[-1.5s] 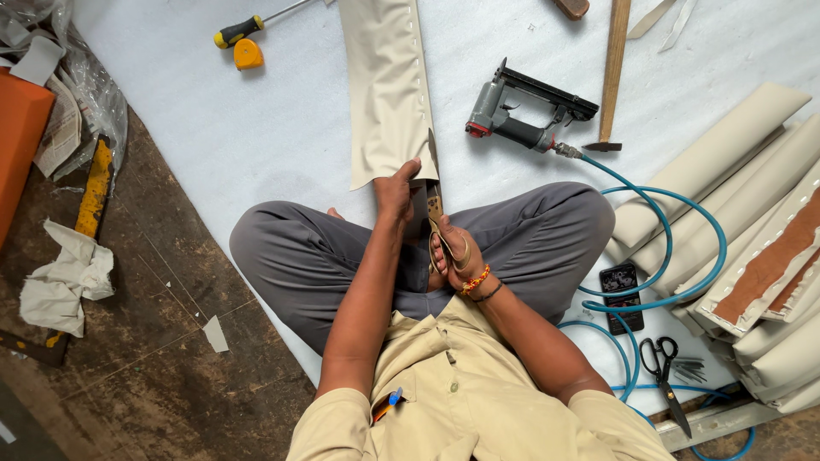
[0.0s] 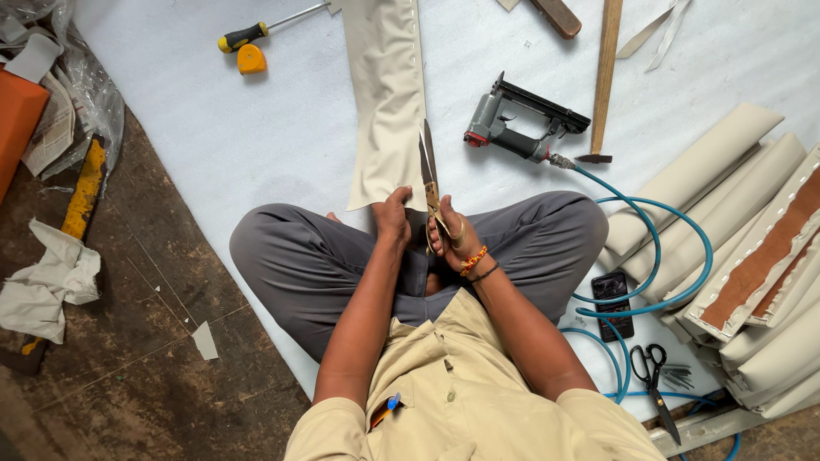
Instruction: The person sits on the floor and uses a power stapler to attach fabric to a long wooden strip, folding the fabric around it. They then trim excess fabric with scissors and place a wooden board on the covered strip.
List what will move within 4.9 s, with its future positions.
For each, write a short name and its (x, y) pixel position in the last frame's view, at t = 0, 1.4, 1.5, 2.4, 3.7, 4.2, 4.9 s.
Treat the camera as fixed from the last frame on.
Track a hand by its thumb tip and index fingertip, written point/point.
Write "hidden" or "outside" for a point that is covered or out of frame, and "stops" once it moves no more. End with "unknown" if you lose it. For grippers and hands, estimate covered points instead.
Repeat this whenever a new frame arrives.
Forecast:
brass-handled scissors: (432, 195) (423, 162) (423, 162) (414, 129) (401, 141) (397, 175) (397, 188)
beige fabric piece: (384, 90) (383, 76) (383, 78) (378, 83) (366, 109) (379, 132) (384, 139)
fabric-covered wooden strip: (415, 102) (414, 89) (414, 91) (405, 96) (394, 121) (393, 142) (395, 150)
left hand: (408, 188)/(397, 178) (399, 184)/(401, 189) (398, 185)/(400, 189) (390, 192)/(395, 198) (386, 215)/(363, 219) (379, 97)/(358, 107) (369, 103)/(369, 122)
right hand: (449, 194)/(433, 227) (435, 161)/(428, 193) (437, 159)/(428, 192) (425, 121)/(416, 157) (411, 139)/(394, 170) (413, 182)/(392, 210) (403, 198)/(395, 226)

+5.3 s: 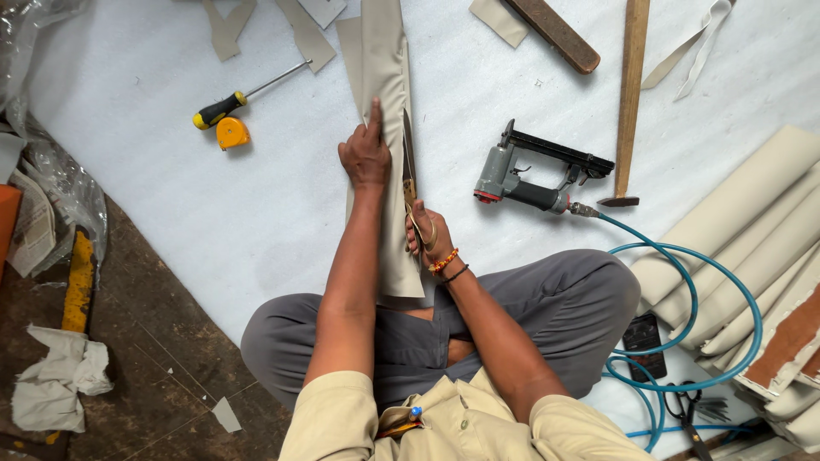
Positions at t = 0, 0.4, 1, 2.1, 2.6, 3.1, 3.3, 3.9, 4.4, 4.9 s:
brass-handled scissors: (410, 188) (410, 168) (405, 137) (410, 126) (409, 81) outside outside (448, 66) stops
beige fabric piece: (389, 143) (397, 143) (397, 140) (406, 163) (404, 174) (400, 184) (402, 177) (394, 134) (346, 91) (342, 159)
fabric-covered wooden strip: (401, 156) (411, 155) (416, 158) (423, 151) (423, 151) (420, 153) (420, 150) (429, 129) (411, 119) (418, 144)
left hand: (376, 123)/(372, 91) (384, 124)/(385, 91) (393, 125)/(390, 93) (397, 126)/(391, 93) (397, 129)/(392, 98) (393, 130)/(389, 98) (393, 121)/(388, 92) (379, 150)/(363, 150) (323, 158)/(297, 129) (286, 220)/(292, 203)
right hand: (419, 199)/(411, 226) (424, 169)/(416, 200) (428, 137)/(422, 172) (443, 122)/(431, 159) (433, 85)/(438, 125) (440, 15)/(443, 59) (454, 24)/(464, 59) (421, 108)/(439, 95) (390, 160)/(391, 139) (345, 129)/(344, 132)

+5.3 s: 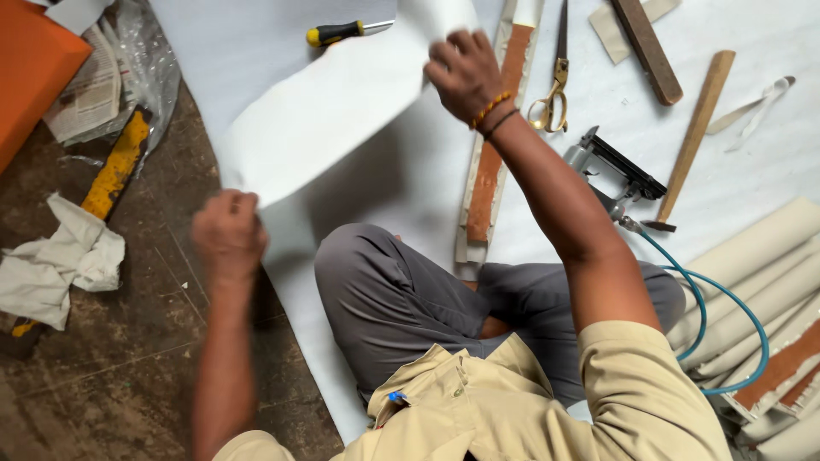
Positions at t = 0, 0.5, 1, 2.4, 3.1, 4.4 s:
beige fabric piece: (340, 109) (361, 131) (362, 158) (352, 132) stops
fabric-covered wooden strip: (495, 141) (495, 141) (495, 141) (494, 126) (497, 119) (497, 119)
orange tape measure: (332, 62) (332, 62) (332, 62) (314, 40) (396, 159) (428, 189)
left hand: (247, 212)/(254, 203) (326, 201)/(308, 180) (346, 207)/(311, 179) (333, 71)/(310, 56) (386, 174)/(389, 140) (420, 175)/(411, 175)
right hand: (440, 64)/(441, 73) (365, 176)/(344, 160) (431, 90)/(438, 56) (458, 238)/(459, 227) (441, 204)/(441, 199) (421, 192)/(427, 178)

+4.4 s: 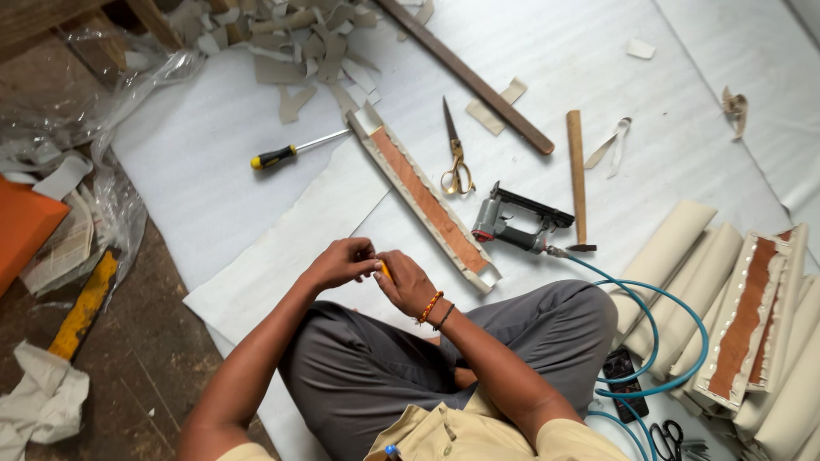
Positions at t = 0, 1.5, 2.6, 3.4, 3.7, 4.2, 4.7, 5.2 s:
fabric-covered wooden strip: (424, 199) (424, 199) (424, 199) (405, 194) (403, 190) (382, 194) (372, 237) (458, 242)
orange tape measure: (383, 269) (459, 317) (394, 290) (405, 290) stops
left hand: (377, 261)/(370, 263) (338, 258)/(320, 222) (391, 284)/(384, 274) (371, 283)/(359, 275) (375, 276)/(362, 269) (373, 228)/(353, 215) (332, 192)/(353, 212) (341, 194)/(334, 203)
right hand: (382, 276)/(384, 262) (452, 315)/(459, 321) (379, 308)/(391, 273) (411, 274)/(421, 254) (428, 262)/(443, 239) (409, 258)/(416, 232) (423, 281)/(383, 288) (476, 278)/(451, 253)

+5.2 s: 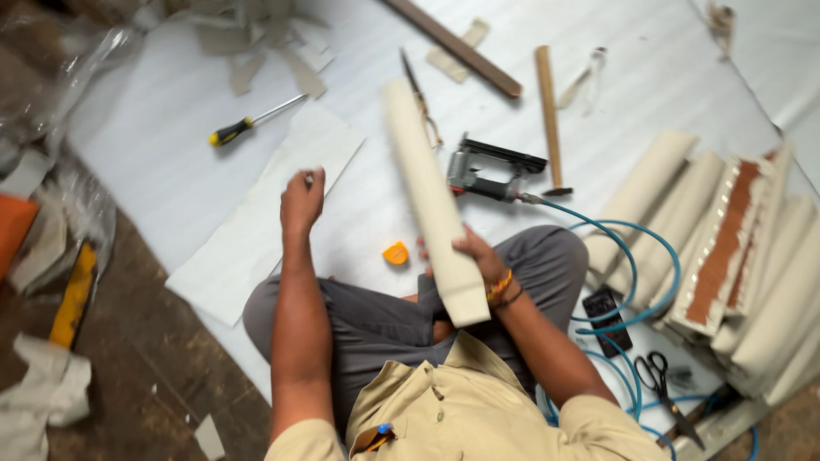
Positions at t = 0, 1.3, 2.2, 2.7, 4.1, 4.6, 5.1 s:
fabric-covered wooden strip: (436, 205) (531, 144) stops
foam-backed wooden board: hidden outside outside outside (278, 221) (285, 242) (280, 248)
left hand: (319, 169)/(315, 179) outside outside outside (133, 299)/(165, 260) (254, 322)/(227, 322) (272, 332)/(246, 334)
right hand: (459, 239)/(433, 217) (466, 225)/(481, 219) (497, 183)/(512, 176) unknown

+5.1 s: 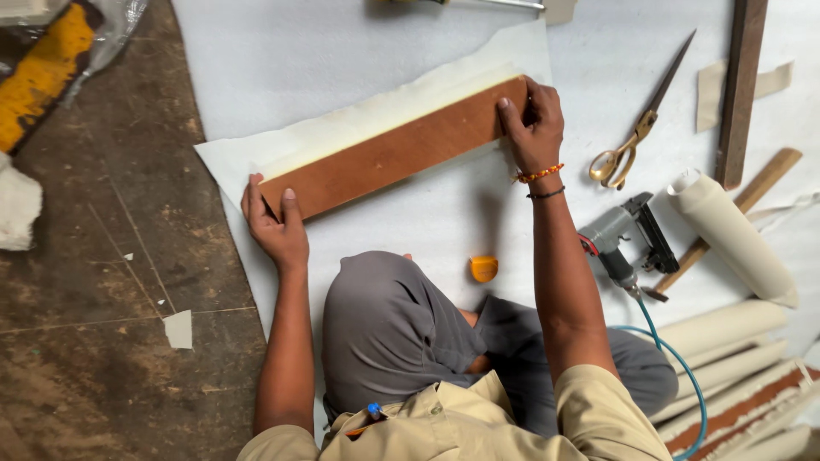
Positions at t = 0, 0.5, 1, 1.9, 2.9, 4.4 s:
beige fabric piece: (372, 118) (382, 114) (371, 90) (412, 124) stops
foam-backed wooden board: (392, 151) (399, 138) (399, 138) (421, 176) (426, 166) (451, 145)
left hand: (288, 193)/(256, 176) (251, 205)/(231, 201) (253, 173)/(236, 176) (324, 193)/(305, 182) (313, 194)/(299, 185) (332, 124)/(313, 84)
right hand: (504, 100)/(521, 77) (559, 94)/(572, 92) (532, 75)/(546, 74) (551, 126)/(549, 122) (544, 131)/(542, 124) (496, 101)/(501, 97)

